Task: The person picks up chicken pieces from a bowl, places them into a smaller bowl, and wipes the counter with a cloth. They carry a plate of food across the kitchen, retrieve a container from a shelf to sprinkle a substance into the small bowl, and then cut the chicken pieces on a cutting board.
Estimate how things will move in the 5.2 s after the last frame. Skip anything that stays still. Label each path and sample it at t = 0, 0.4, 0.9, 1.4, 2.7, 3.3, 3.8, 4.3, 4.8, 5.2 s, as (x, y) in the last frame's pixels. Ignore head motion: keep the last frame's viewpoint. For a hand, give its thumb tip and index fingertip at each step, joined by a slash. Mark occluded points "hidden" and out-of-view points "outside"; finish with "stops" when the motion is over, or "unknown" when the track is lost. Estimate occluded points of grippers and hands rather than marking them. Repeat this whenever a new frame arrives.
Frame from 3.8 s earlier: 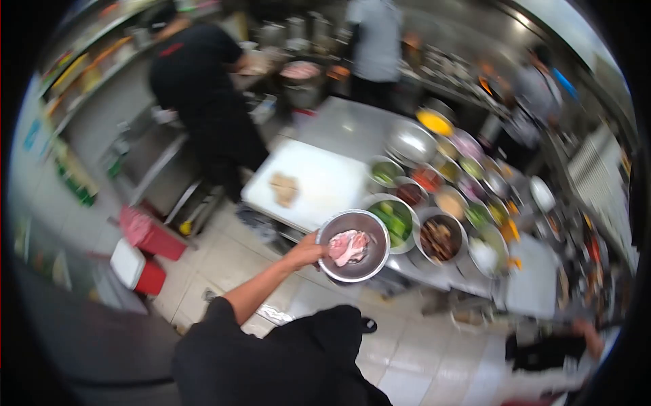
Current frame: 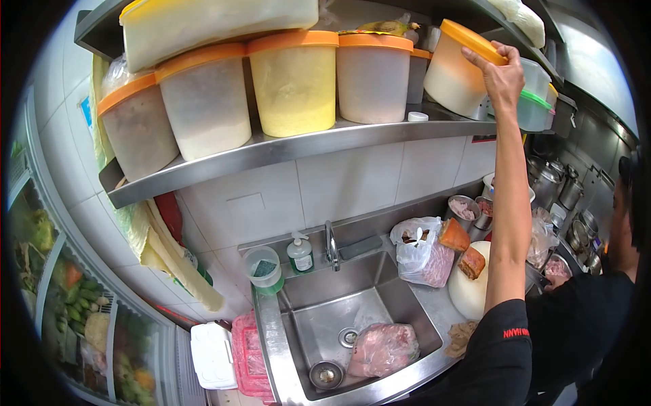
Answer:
translucent plastic tub of white powder: hidden (476, 225) outside outside hidden hidden hidden hidden outside outside
round orange lid: hidden (533, 174) outside hidden hidden hidden hidden hidden hidden hidden

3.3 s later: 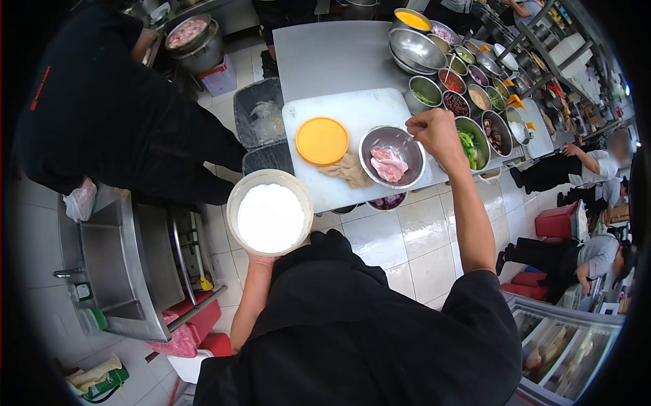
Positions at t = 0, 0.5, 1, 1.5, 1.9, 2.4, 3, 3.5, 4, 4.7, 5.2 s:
translucent plastic tub of white powder: (270, 213) (264, 217) (254, 227) (226, 239) (233, 251) (206, 273) (111, 322) hidden hidden hidden hidden
round orange lid: (321, 140) (321, 140) (321, 140) (321, 140) (321, 140) (309, 142) (87, 323) hidden hidden hidden hidden
left hand: (243, 215)/(262, 199) (239, 218)/(257, 200) (223, 230)/(238, 207) (212, 238)/(226, 216) (197, 260)/(215, 231) (183, 296)/(190, 267) (115, 331)/(105, 299) unknown
right hand: (416, 127)/(411, 120) (425, 126)/(417, 119) (353, 122)/(347, 112) (407, 125)/(400, 117) (209, 245)/(185, 230) (288, 155)/(297, 108) (101, 333)/(75, 308) unknown

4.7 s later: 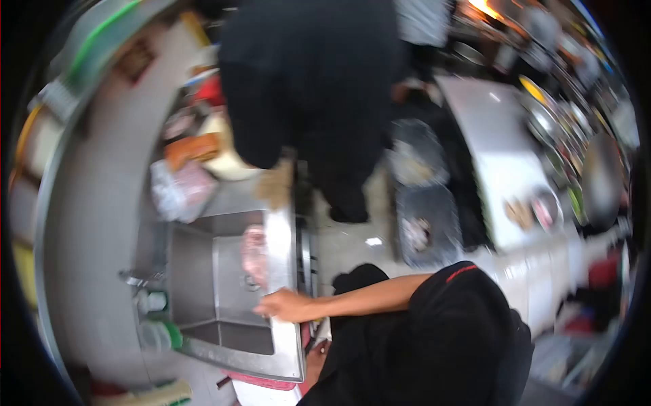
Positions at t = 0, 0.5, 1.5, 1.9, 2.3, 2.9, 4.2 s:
raw chicken pieces: (542, 212) (539, 208) (528, 207) (528, 213) (530, 206) (533, 212) (528, 209)
left hand: (330, 341)/(326, 339) (395, 325)/(383, 319) (531, 209)/(522, 204) (525, 209)/(522, 207) (528, 206)/(524, 207) stops
right hand: (260, 307)/(266, 308) (539, 212)/(543, 198) (526, 214)/(530, 201) (528, 205)/(531, 204) (527, 212)/(527, 203) (539, 202)/(537, 201) (527, 207)/(530, 203)

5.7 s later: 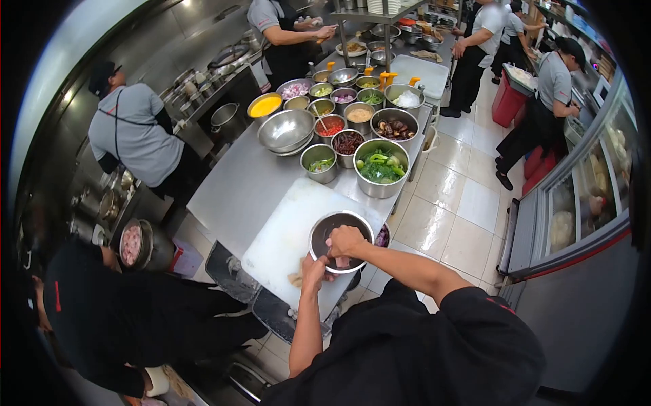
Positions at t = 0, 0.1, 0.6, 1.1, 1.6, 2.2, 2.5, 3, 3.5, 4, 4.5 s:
stainless steel mixing bowl: (342, 242) (339, 241) (422, 212) (465, 169) (486, 119) (480, 93) (471, 83) (458, 69) (466, 62) (462, 64) (450, 62)
raw chicken pieces: (339, 256) (335, 251) (413, 211) (458, 164) (479, 123) (473, 95) (465, 92) (454, 72) (463, 67) (460, 69) (449, 63)
left hand: (325, 257)/(325, 251) (325, 257)/(327, 251) (408, 227)/(408, 219) (458, 176)/(455, 174) (476, 120)/(475, 122) (476, 95)/(474, 97) (472, 86)/(469, 88) (457, 73)/(455, 73) (464, 64)/(462, 67) (462, 68)/(460, 70) (452, 67)/(449, 68)
right hand: (334, 252)/(335, 239) (334, 251)/(333, 237) (417, 216)/(416, 203) (462, 168)/(459, 160) (478, 123)/(478, 121) (476, 96)/(473, 90) (466, 92)/(461, 86) (458, 72)/(450, 65) (463, 69)/(456, 63) (463, 72)/(456, 67) (448, 59)/(442, 55)

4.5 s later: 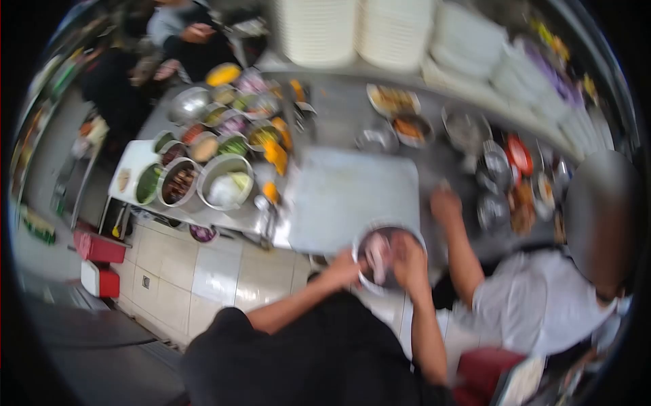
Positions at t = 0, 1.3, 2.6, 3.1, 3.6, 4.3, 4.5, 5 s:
stainless steel mixing bowl: (389, 258) (329, 223) (330, 222) (329, 222) (325, 223) (328, 223) stops
raw chicken pieces: (377, 255) (322, 226) (319, 230) (317, 228) stops
left hand: (364, 261)/(369, 257) (311, 233)/(313, 227) stops
right hand: (390, 251)/(395, 233) (327, 220)/(330, 211) (314, 225)/(319, 210) (316, 223)/(321, 212) (323, 214)/(326, 198) (316, 219)/(321, 209) (321, 220)/(326, 210) (320, 231)/(318, 211)

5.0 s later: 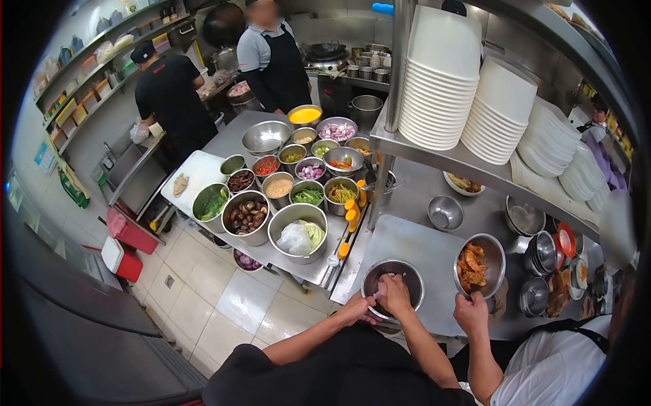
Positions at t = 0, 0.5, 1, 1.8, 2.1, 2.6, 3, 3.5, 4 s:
right hand: (380, 295)/(382, 276) (381, 295)/(382, 278) (381, 293)/(383, 277) (385, 294)/(384, 273) (384, 295)/(384, 274) (384, 292)/(387, 269) (375, 297)/(385, 278) (377, 295)/(386, 277) (390, 288)/(397, 279)

